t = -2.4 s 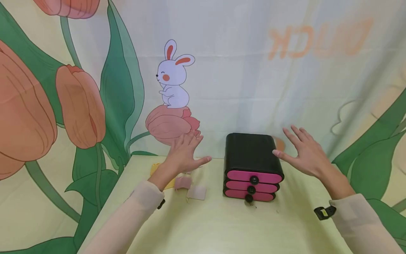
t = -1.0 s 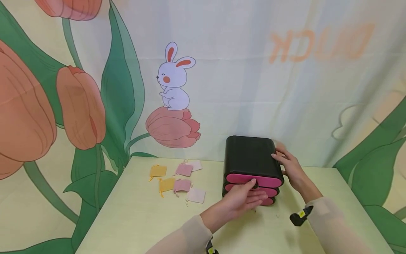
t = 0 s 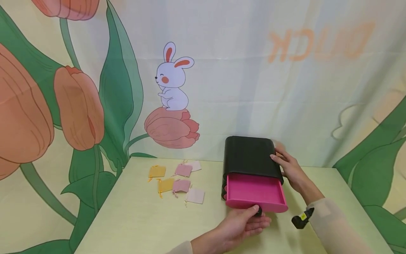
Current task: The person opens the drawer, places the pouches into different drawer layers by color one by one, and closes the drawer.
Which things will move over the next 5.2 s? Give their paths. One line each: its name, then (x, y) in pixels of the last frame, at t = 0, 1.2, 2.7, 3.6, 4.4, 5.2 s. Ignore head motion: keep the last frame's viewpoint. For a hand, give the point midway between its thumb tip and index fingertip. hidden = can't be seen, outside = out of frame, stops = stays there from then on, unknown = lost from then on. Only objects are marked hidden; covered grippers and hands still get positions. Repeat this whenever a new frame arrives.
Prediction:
white drawstring pouch: (195, 196) (195, 196) (204, 192) (249, 197) stops
left hand: (257, 204) (208, 197) (197, 183) (238, 184) (208, 165) (200, 165)

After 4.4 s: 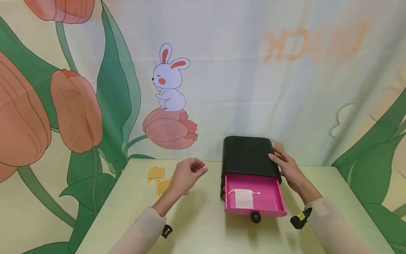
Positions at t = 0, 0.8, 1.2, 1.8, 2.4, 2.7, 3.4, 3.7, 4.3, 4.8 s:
pink drawer with black knob: (255, 198) (255, 198) (255, 198) (255, 198) (255, 198) (255, 198) (255, 198) (255, 198) (255, 199) (253, 190)
white drawstring pouch: (194, 167) (194, 167) (197, 170) (202, 175) (239, 173) (264, 185) (269, 196) (267, 192) stops
left hand: (206, 166) (199, 165) (197, 170) (205, 167) (233, 167) (253, 181) (255, 194) (252, 216) (252, 219) (252, 196)

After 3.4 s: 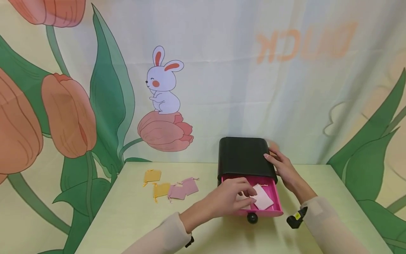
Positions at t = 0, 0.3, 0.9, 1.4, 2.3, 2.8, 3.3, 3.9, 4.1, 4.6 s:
pink drawer with black knob: (254, 201) (254, 201) (251, 199) (249, 190) (247, 181) stops
pink drawer with black knob: hidden hidden hidden hidden (248, 192) (247, 191) (248, 201) stops
left hand: (251, 194) (248, 217) (248, 220) (248, 196) (240, 191) (244, 191) (247, 209) (233, 215) (208, 203) (172, 186)

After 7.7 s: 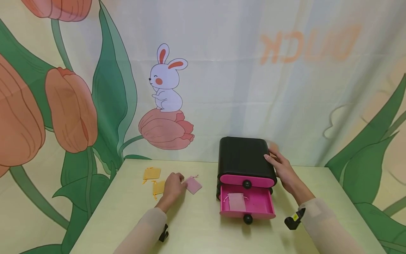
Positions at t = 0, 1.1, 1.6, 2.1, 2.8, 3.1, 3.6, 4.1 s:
pink drawer with black knob: (247, 203) (247, 203) (247, 203) (247, 203) (248, 203) (246, 196) (246, 191) (245, 191)
pink drawstring pouch: (193, 186) (240, 194) (258, 202) (256, 204) (255, 197) (255, 197) hidden hidden
left hand: (187, 177) (230, 183) (247, 190) (246, 197) (248, 216) (246, 203) (245, 194) (243, 198)

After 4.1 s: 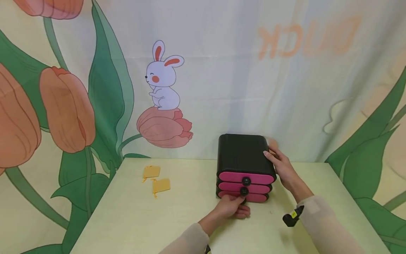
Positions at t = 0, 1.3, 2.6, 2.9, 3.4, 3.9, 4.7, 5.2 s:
pink drawer with black knob: (247, 198) (246, 210) stops
yellow drawstring pouch: (161, 185) (161, 185) (187, 185) (218, 197) (233, 205) (237, 207) stops
yellow drawstring pouch: (151, 171) (151, 171) (151, 171) (151, 171) (151, 171) (151, 171) (154, 172) (179, 163)
left hand: (243, 195) (227, 220) (182, 177) (214, 185) (227, 193) (219, 190) (152, 172) (173, 161)

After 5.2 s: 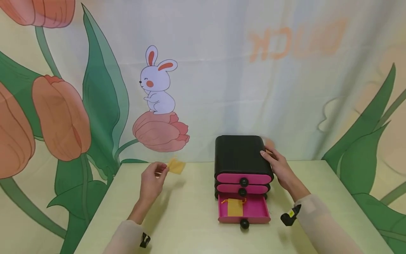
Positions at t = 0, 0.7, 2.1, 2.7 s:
yellow drawstring pouch: (176, 166) (253, 201) (252, 207) (253, 208)
left hand: (171, 165) (242, 192) (241, 199) (241, 222)

